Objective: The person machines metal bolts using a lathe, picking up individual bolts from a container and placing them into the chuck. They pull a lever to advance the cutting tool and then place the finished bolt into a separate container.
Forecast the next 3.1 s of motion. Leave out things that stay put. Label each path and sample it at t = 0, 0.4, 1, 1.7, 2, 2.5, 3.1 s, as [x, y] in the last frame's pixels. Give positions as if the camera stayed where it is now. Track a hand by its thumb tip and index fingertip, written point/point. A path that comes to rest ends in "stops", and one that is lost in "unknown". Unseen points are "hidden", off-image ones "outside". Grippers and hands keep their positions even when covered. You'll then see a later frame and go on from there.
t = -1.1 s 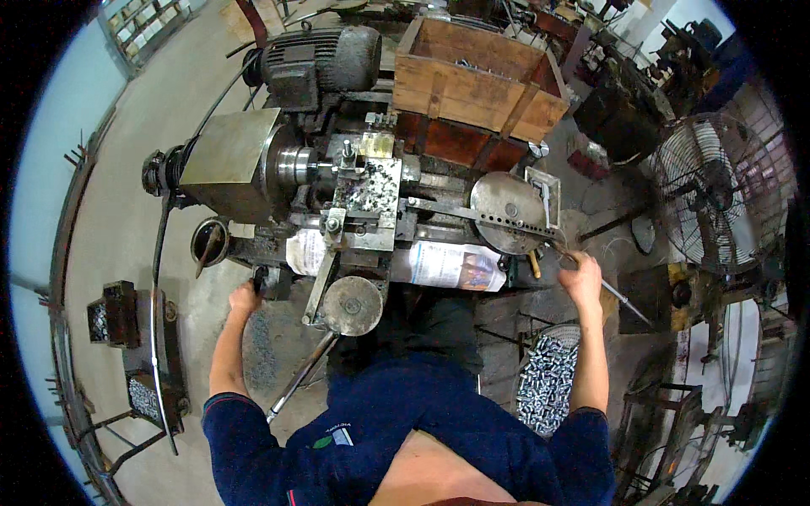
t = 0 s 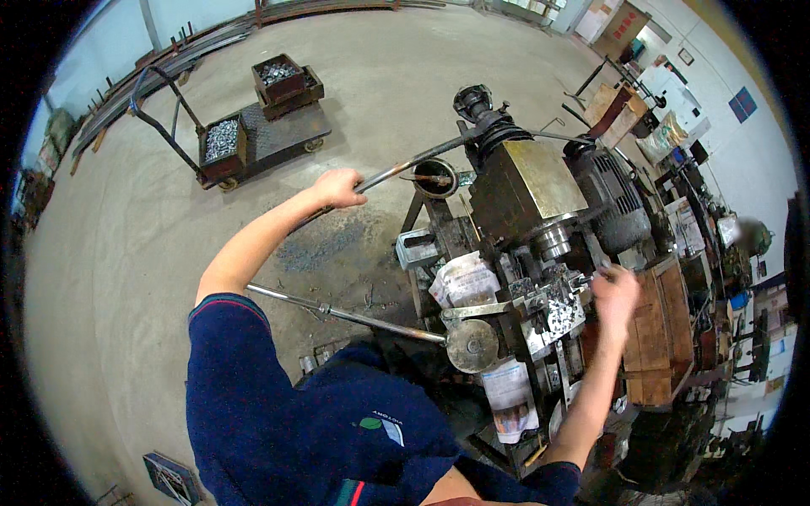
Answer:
long curved steel chuck lever: [373, 182] [384, 182] [458, 198] stops
small metal bolt: [600, 272] [681, 336] hidden hidden hidden hidden hidden
small metal bolt: hidden hidden hidden outside outside [539, 369] [535, 325]
left hand: [363, 197]/[355, 188] [376, 196]/[373, 199] [386, 188]/[383, 193] [371, 163]/[371, 167] [376, 172]/[384, 155] [543, 355]/[529, 377] [526, 327]/[523, 318]
right hand: [597, 278]/[604, 270] [672, 344]/[684, 335] [583, 474]/[592, 470] outside outside/[492, 503] [518, 405]/[532, 378] [522, 354]/[529, 340]

